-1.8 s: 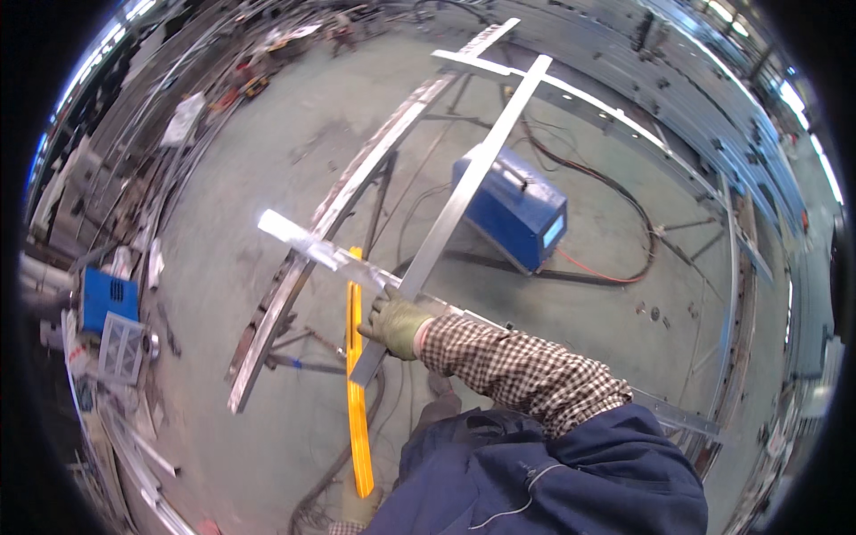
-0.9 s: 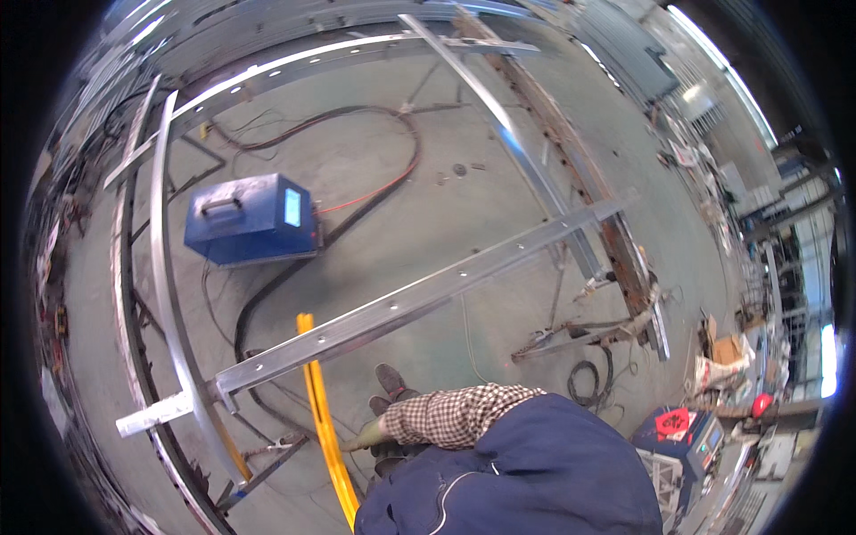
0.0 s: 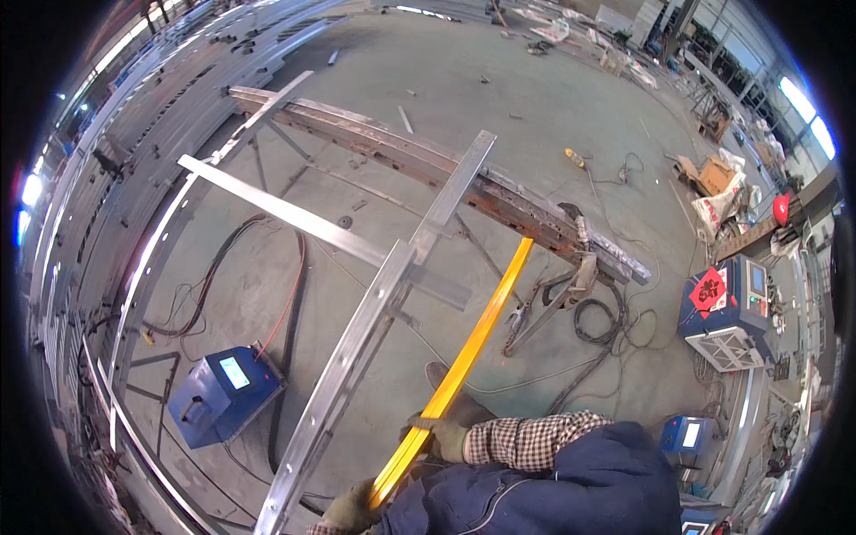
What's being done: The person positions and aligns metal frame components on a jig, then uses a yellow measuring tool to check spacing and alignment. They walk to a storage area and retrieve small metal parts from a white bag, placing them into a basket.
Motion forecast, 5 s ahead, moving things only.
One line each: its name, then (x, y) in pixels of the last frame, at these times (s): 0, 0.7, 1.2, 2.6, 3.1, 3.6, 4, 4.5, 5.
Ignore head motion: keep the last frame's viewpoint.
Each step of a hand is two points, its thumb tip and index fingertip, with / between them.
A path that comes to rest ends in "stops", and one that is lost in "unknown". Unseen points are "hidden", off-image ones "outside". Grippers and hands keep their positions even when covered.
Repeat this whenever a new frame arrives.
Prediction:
yellow metal bar: (455, 377) (456, 334) (359, 259) (346, 228) (346, 231) (326, 248) (319, 286) (325, 401) (270, 496)
yellow metal bar: (449, 374) (450, 329) (354, 259) (348, 228) (348, 231) (329, 248) (323, 287) (330, 400) (272, 493)
silver square metal tube: (321, 230) (321, 230) (321, 230) (305, 231) (308, 231) (309, 230) (285, 209) (256, 207) (239, 257)
silver rail with holes: (350, 350) (350, 350) (350, 350) (390, 378) (392, 375) (390, 371) (390, 371) (390, 371) (325, 456)
left hand: (389, 504)/(376, 482) (370, 450)/(364, 421) (334, 419)/(316, 403) (348, 277)/(352, 276) (349, 271)/(356, 272) (328, 315)/(330, 308) (321, 381)/(315, 370) (355, 456)/(336, 440) outside
right hand: (411, 421)/(411, 424) (383, 416)/(371, 415) (480, 291)/(470, 300) (440, 231)/(438, 248) (440, 237)/(438, 253) (442, 244)/(459, 236) (390, 276)/(404, 244) (397, 257)/(394, 231) (330, 455)/(305, 437)

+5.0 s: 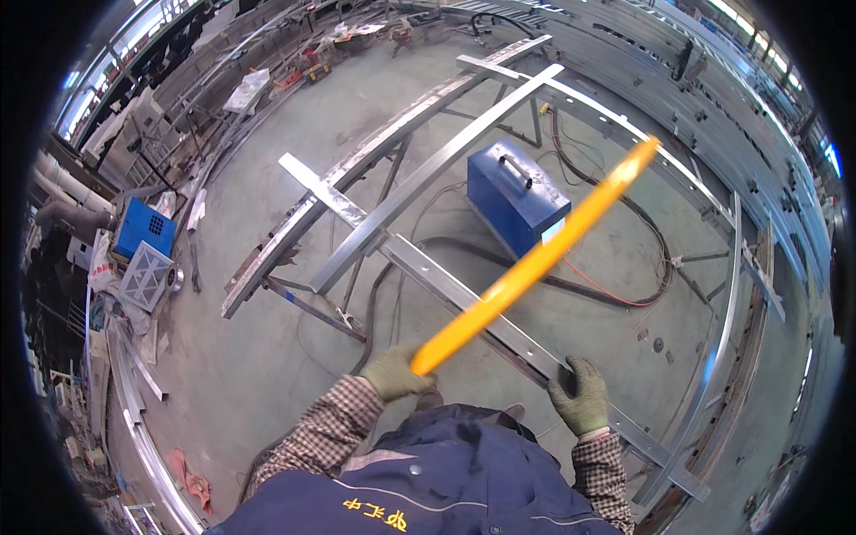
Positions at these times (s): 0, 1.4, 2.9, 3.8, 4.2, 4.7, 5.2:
yellow metal bar: (502, 294) (359, 228) (356, 233) (354, 221) (368, 195) (405, 177) (483, 263)
yellow metal bar: (506, 298) (363, 230) (361, 233) (358, 221) (372, 196) (411, 182) (500, 274)
silver square metal tube: (431, 167) (446, 180) (466, 194) (475, 197) (473, 179) (465, 168) (454, 162)
silver rail with holes: (498, 330) (488, 308) (496, 314) (479, 315) (447, 293) (464, 289) (501, 310)
left hand: (433, 376)/(430, 350) (359, 309)/(352, 295) (353, 292)/(355, 282) (352, 289)/(349, 281) (345, 293)/(343, 278) (338, 292)/(331, 278) (386, 341)/(388, 338)
right hand: (554, 384)/(571, 359) (544, 370)/(560, 346) (492, 296)/(488, 308) (479, 276)/(481, 281) (444, 271)/(455, 274) (444, 262)/(457, 251) (405, 318)/(401, 307)

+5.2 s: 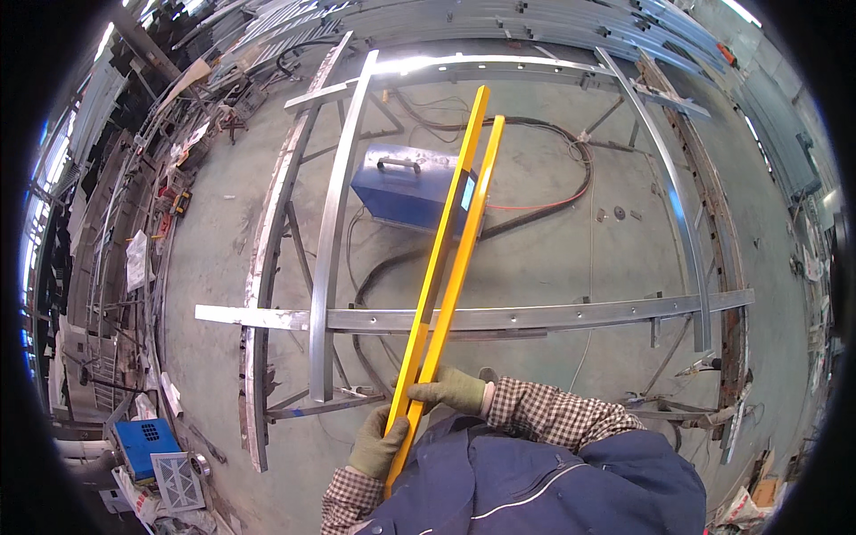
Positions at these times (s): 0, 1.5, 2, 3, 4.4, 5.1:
yellow metal bar: (431, 288) (410, 420) (404, 418) (395, 431) (406, 424) (418, 429)
yellow metal bar: (453, 288) (479, 375) (486, 376) (481, 380) (485, 381) (482, 387)
left hand: (407, 420)/(405, 412) outside outside outside outside outside
right hand: (406, 391)/(394, 381) (452, 408)/(446, 394) (456, 412)/(450, 397) (452, 419)/(446, 405) (456, 419)/(450, 405) (456, 425)/(450, 412)

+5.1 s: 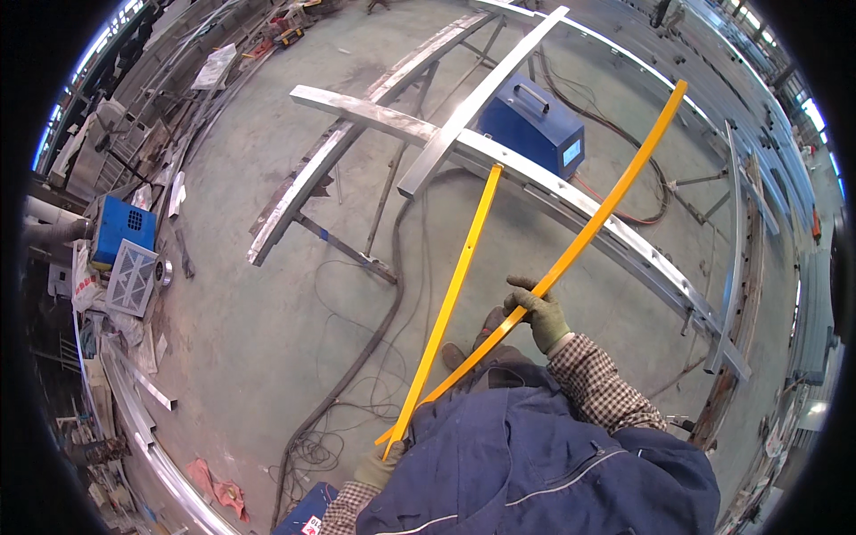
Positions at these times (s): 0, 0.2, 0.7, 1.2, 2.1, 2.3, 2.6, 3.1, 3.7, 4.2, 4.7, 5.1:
yellow metal bar: (451, 298) (443, 303) (424, 287) (437, 267) (481, 192) (505, 153) (496, 171) (519, 131) stops
yellow metal bar: (559, 267) (560, 270) (566, 265) (596, 224) (620, 190) (629, 184) (638, 181) (648, 177) stops
left hand: (399, 443)/(397, 451) (393, 442)/(385, 444) (366, 405)/(359, 412) (387, 365)/(384, 369) (438, 281)/(428, 295) (476, 218)/(462, 223) (441, 279)/(437, 284) (463, 228)/(452, 236) (443, 277)/(429, 288) stops
right hand: (516, 292)/(511, 282) (517, 293)/(511, 284) (524, 287)/(518, 277) (588, 209)/(575, 209) (582, 196)/(579, 198) (582, 195)/(578, 196) (582, 197)/(578, 196) (574, 203)/(569, 201) stops

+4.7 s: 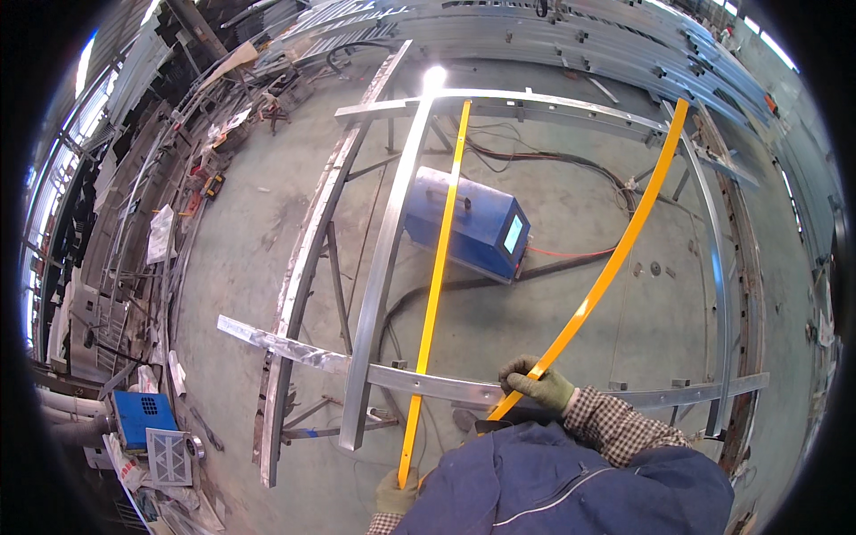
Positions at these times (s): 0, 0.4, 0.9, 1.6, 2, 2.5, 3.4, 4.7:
yellow metal bar: (598, 290) (596, 290) (597, 291) (599, 293) (599, 292) (598, 295) (463, 298) (484, 255)
left hand: (414, 471)/(408, 478) (413, 471)/(409, 476) (412, 470)/(407, 475) (411, 471)/(408, 475) (413, 472)/(408, 476) (412, 472)/(407, 476) (417, 473)/(414, 469) (418, 457)/(416, 458)
right hand: (509, 381)/(503, 376) (509, 382)/(503, 376) (508, 383)/(503, 377) (508, 383)/(502, 377) (508, 384)/(503, 377) (509, 383)/(502, 377) (456, 254)/(455, 267) (485, 204)/(472, 226)

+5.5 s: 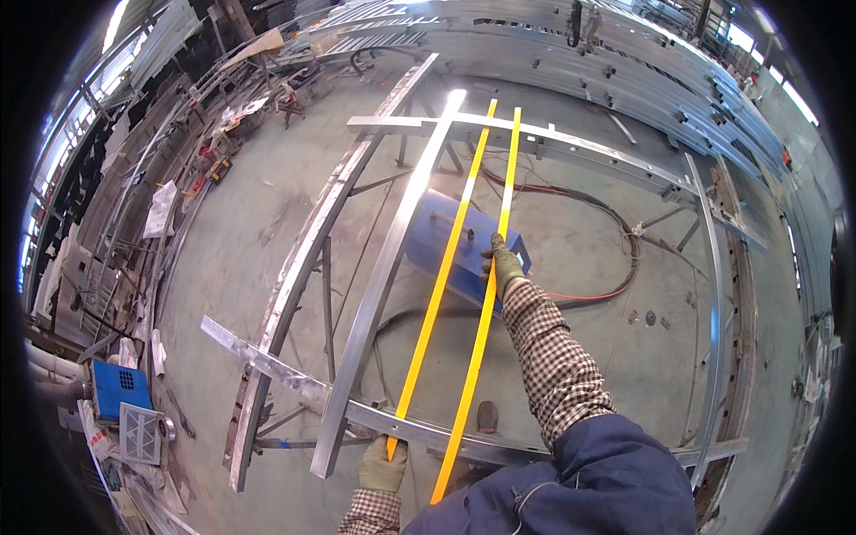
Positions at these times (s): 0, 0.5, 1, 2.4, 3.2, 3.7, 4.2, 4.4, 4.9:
yellow metal bar: (490, 297) (486, 298) (568, 310) (608, 512) outside outside outside outside outside
left hand: (405, 443)/(393, 440) (398, 449)/(384, 446) (458, 482)/(455, 471) (629, 517)/(618, 514) (649, 492)/(657, 471) (654, 474)/(664, 436) (653, 472)/(665, 438) (654, 471)/(664, 437) (658, 470)/(672, 428)
right hand: (495, 231)/(483, 254) (493, 238)/(482, 255) (582, 268)/(565, 264) outside outside outside outside outside outside

